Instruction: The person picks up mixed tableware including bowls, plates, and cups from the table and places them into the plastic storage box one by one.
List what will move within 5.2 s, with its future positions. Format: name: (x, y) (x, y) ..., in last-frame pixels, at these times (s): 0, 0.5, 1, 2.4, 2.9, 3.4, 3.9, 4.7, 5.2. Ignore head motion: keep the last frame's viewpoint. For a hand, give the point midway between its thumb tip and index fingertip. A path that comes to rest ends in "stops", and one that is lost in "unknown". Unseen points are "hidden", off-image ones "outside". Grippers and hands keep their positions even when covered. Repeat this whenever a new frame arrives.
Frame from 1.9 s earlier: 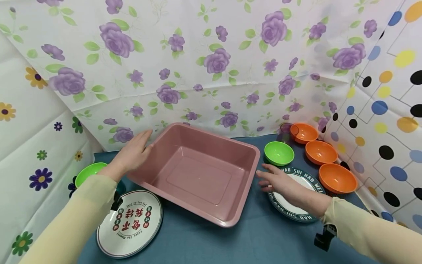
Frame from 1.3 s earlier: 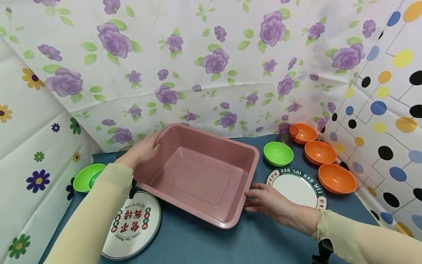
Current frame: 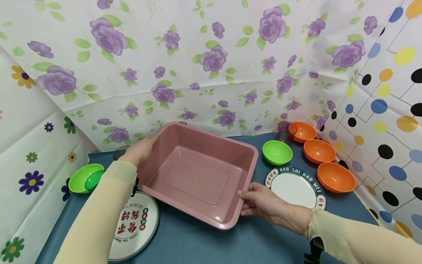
pink plastic storage box: (194, 173) (194, 173) (195, 174) (208, 164) (208, 164) (208, 165) (209, 163) (209, 157) (208, 155)
right hand: (236, 189) (236, 189) (241, 185) (254, 150) (254, 149) (254, 148) (253, 144) (251, 140) (251, 138)

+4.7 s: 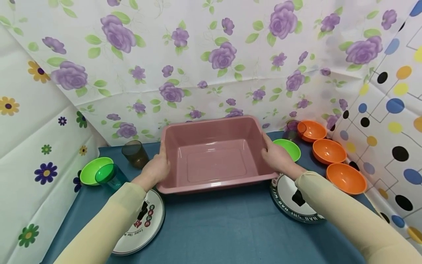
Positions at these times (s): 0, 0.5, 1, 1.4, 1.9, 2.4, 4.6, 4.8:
left hand: (165, 147) (166, 145) (166, 144) (169, 143) (187, 162) (172, 192) unknown
right hand: (258, 138) (258, 136) (257, 136) (258, 136) (250, 157) (252, 140) (257, 135) (257, 135)

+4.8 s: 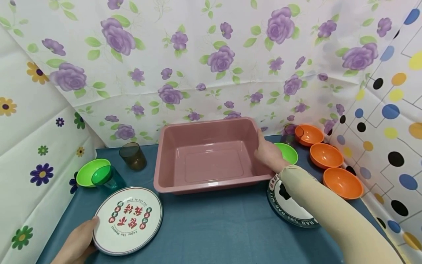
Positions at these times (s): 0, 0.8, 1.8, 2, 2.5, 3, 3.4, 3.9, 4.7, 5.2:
white plate with red characters: (127, 220) (127, 219) (131, 188) (144, 179) (178, 161) (189, 157) (192, 155) (194, 156) (208, 148) (211, 146)
left hand: (95, 219) (92, 215) (101, 179) (115, 168) (149, 149) (160, 144) (163, 143) (165, 142) (180, 138) (183, 137)
right hand: (255, 138) (256, 138) (256, 138) (256, 138) (255, 138) (255, 138) (256, 138) (256, 138) (255, 137) (249, 124)

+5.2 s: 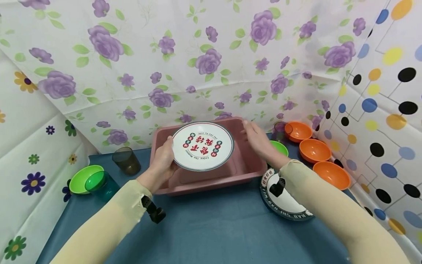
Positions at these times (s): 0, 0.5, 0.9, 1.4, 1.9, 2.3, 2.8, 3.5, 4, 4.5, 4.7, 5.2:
white plate with red characters: (202, 146) (206, 148) (213, 146) (212, 147) (200, 147) (191, 154) (186, 158) (186, 158) (186, 158) (189, 159) stops
left hand: (175, 138) (179, 138) (161, 139) (155, 152) stops
right hand: (239, 123) (226, 134) (234, 133) (228, 132) (212, 131) (202, 135) (194, 139) (193, 140) (192, 143) (193, 142) stops

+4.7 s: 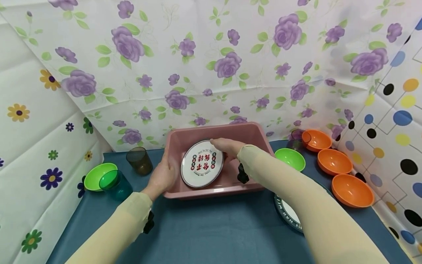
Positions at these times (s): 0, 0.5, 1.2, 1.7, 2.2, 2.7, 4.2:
right hand: (208, 145) (210, 143) (210, 144) (213, 137) (229, 140) (248, 152) (325, 188)

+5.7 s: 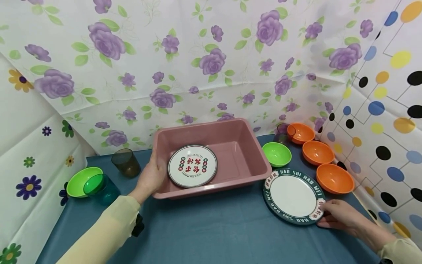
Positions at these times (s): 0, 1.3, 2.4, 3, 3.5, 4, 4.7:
white plate with dark green lettered rim: (294, 196) (295, 195) (309, 191) (305, 176) (301, 164) (270, 156) (230, 149)
right hand: (314, 205) (317, 186) (331, 183) unknown

